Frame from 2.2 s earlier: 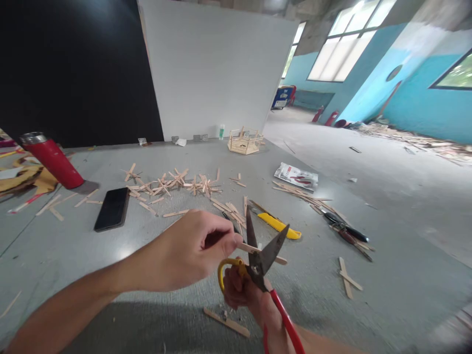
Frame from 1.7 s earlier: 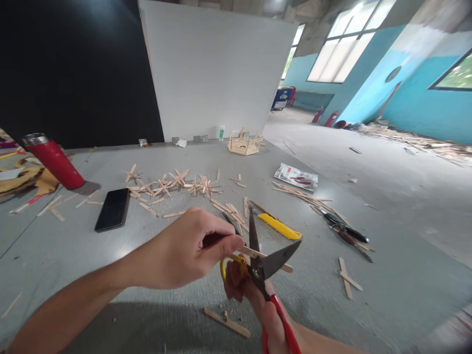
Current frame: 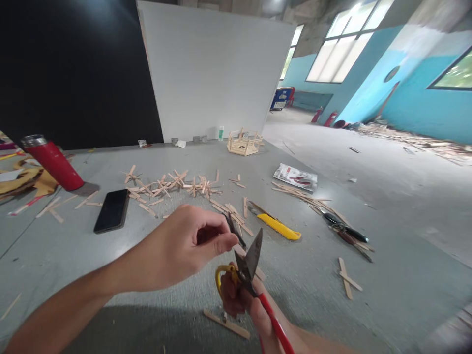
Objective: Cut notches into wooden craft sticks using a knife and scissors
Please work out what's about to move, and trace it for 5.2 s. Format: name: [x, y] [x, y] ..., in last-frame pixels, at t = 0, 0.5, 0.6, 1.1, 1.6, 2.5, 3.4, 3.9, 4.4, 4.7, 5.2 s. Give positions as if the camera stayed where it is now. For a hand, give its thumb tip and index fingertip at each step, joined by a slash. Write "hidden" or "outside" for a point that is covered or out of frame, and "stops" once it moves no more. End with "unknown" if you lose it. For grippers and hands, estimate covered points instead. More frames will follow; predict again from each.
scissors with red and yellow handles: [246, 280] [246, 282] [246, 283] [242, 283] [239, 286] [240, 289] [236, 287] [239, 285] [241, 284] [243, 282] [243, 288]
wooden craft stick: [250, 263] [246, 264] [246, 264] [241, 267] [236, 269] [230, 267] [231, 270] [239, 272] [243, 269] [246, 268] [244, 273]
left hand: [240, 243]/[228, 258] [238, 238]/[233, 258] [238, 239]/[232, 258] [228, 241]/[224, 260] [230, 246]/[215, 263] [229, 245]/[210, 263] [223, 255]/[206, 272] [228, 257]/[217, 271] [231, 257]/[220, 271] [233, 258]/[222, 270] [230, 255]/[217, 270]
right hand: [250, 304]/[228, 299] [246, 306]/[223, 302] [245, 307]/[225, 306] [241, 312]/[224, 309] [238, 313]/[231, 312] [229, 332]/[217, 315] [233, 322]/[222, 318] unknown

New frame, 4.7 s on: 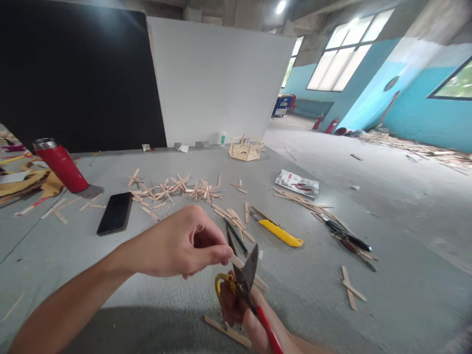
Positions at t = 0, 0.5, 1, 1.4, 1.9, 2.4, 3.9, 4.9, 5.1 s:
scissors with red and yellow handles: [245, 288] [245, 294] [246, 288] [257, 277] [247, 287] [250, 283] [256, 275] [299, 248] [293, 244]
wooden craft stick: [249, 272] [247, 278] [250, 272] [262, 253] [253, 265] [255, 258] [238, 228] [239, 256] [235, 249]
left hand: [236, 262]/[225, 274] [233, 259]/[220, 274] [239, 264]/[228, 275] [246, 249]/[236, 273] [236, 258]/[210, 277] [243, 258]/[220, 279] [238, 248]/[230, 257] [222, 265]/[223, 283] [224, 251]/[219, 262]
right hand: [245, 318]/[218, 299] [241, 324]/[214, 310] [243, 312]/[221, 298] [253, 295]/[242, 309] [245, 305]/[235, 319] [245, 299]/[234, 314] [254, 291]/[230, 299] [255, 255]/[249, 262] [249, 246]/[244, 257]

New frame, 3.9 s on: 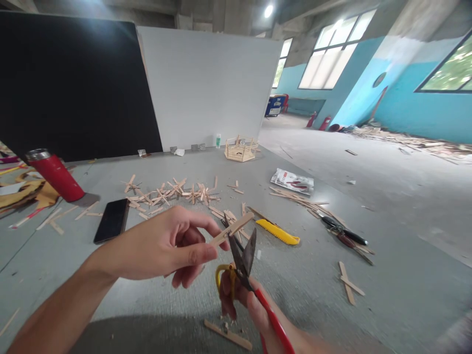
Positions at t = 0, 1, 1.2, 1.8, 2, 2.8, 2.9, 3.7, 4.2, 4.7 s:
scissors with red and yellow handles: [243, 275] [281, 249] [274, 244] [248, 241] [256, 231] [277, 218] [279, 223] stops
wooden craft stick: [232, 229] [236, 258] [232, 250] [216, 253] [213, 246] [213, 246] [213, 246] [213, 246] [213, 246] hidden
wooden craft stick: [171, 225] [171, 225] [171, 225] [171, 225] [171, 225] [183, 222] [183, 222] [183, 226] [171, 231] [187, 240]
left hand: [229, 249]/[224, 259] [217, 267]/[219, 285] [220, 254]/[216, 264] unknown
right hand: [249, 292]/[227, 301] [250, 255]/[244, 262] [243, 246]/[240, 258] [230, 239]/[228, 249] [242, 229]/[246, 237] [255, 219]/[257, 217] [236, 223]/[236, 217] [222, 236]/[220, 240] [221, 239]/[216, 239] [224, 237]/[221, 237]

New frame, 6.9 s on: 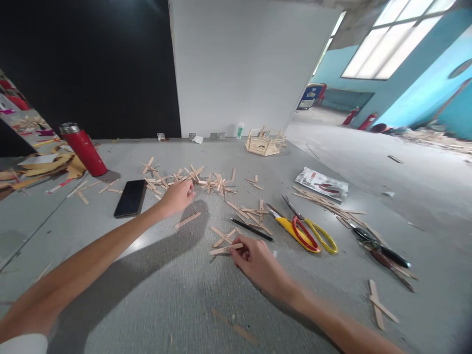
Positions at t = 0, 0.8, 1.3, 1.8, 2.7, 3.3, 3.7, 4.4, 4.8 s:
wooden craft stick: hidden hidden hidden hidden [241, 225] [233, 245] [233, 245] [233, 245] [234, 249]
left hand: [201, 195]/[199, 189] [205, 192]/[209, 179] [226, 249]/[235, 242] [219, 243]/[231, 242] [222, 243]/[229, 224] [223, 245]/[229, 243] [223, 245]/[229, 244] [222, 246]/[228, 244] [223, 250]/[232, 250]
right hand: [231, 248]/[232, 257] [234, 244]/[229, 244] [263, 219]/[255, 221] [287, 204]/[278, 205] [254, 225]/[249, 228] [246, 238]/[237, 240] [246, 240]/[235, 240] [245, 241]/[235, 241] [242, 248]/[230, 248]

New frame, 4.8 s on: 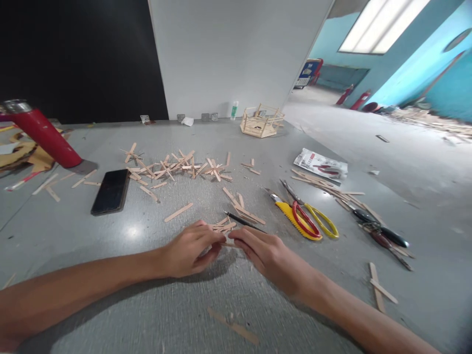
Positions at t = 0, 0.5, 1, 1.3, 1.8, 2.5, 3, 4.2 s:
wooden craft stick: hidden hidden hidden hidden hidden [242, 209] [236, 213] [225, 239]
left hand: [218, 246]/[227, 245] [222, 249]/[223, 252] [222, 247]/[226, 242] [221, 246]/[226, 242] [213, 232]/[223, 230] [208, 227]/[221, 223] [214, 232]/[220, 216] [215, 239]/[214, 246]
right hand: [239, 242]/[225, 243] [239, 238]/[227, 241] [240, 236]/[229, 237] [234, 243]/[227, 245] [264, 209]/[252, 201] [250, 209]/[250, 218] [248, 214]/[244, 216] [242, 234]/[232, 238]

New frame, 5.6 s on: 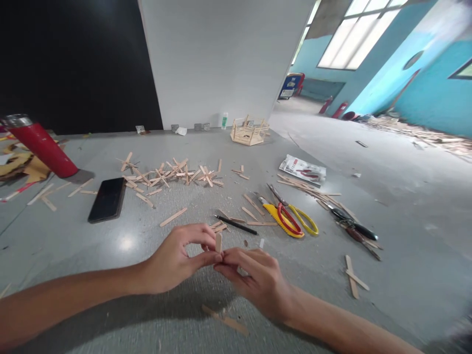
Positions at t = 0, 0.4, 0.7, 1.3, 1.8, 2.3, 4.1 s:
scissors with red and yellow handles: [288, 211] [284, 204] [286, 210] [269, 207] [269, 224] [262, 221] [283, 198]
wooden craft stick: [219, 243] [220, 223] [230, 234] [236, 238] [233, 253] [229, 232] [189, 220]
left hand: [227, 254]/[219, 261] [207, 237]/[211, 250] [211, 245]/[213, 257] [220, 252]/[205, 282] [222, 262]/[212, 291] [208, 242]/[212, 257] [129, 177]/[127, 172]
right hand: [219, 260]/[217, 266] [276, 210]/[281, 209] [279, 213]/[283, 208] [261, 207]/[247, 217] [242, 235]/[246, 236] [235, 226]/[248, 220] [252, 219]/[251, 227]

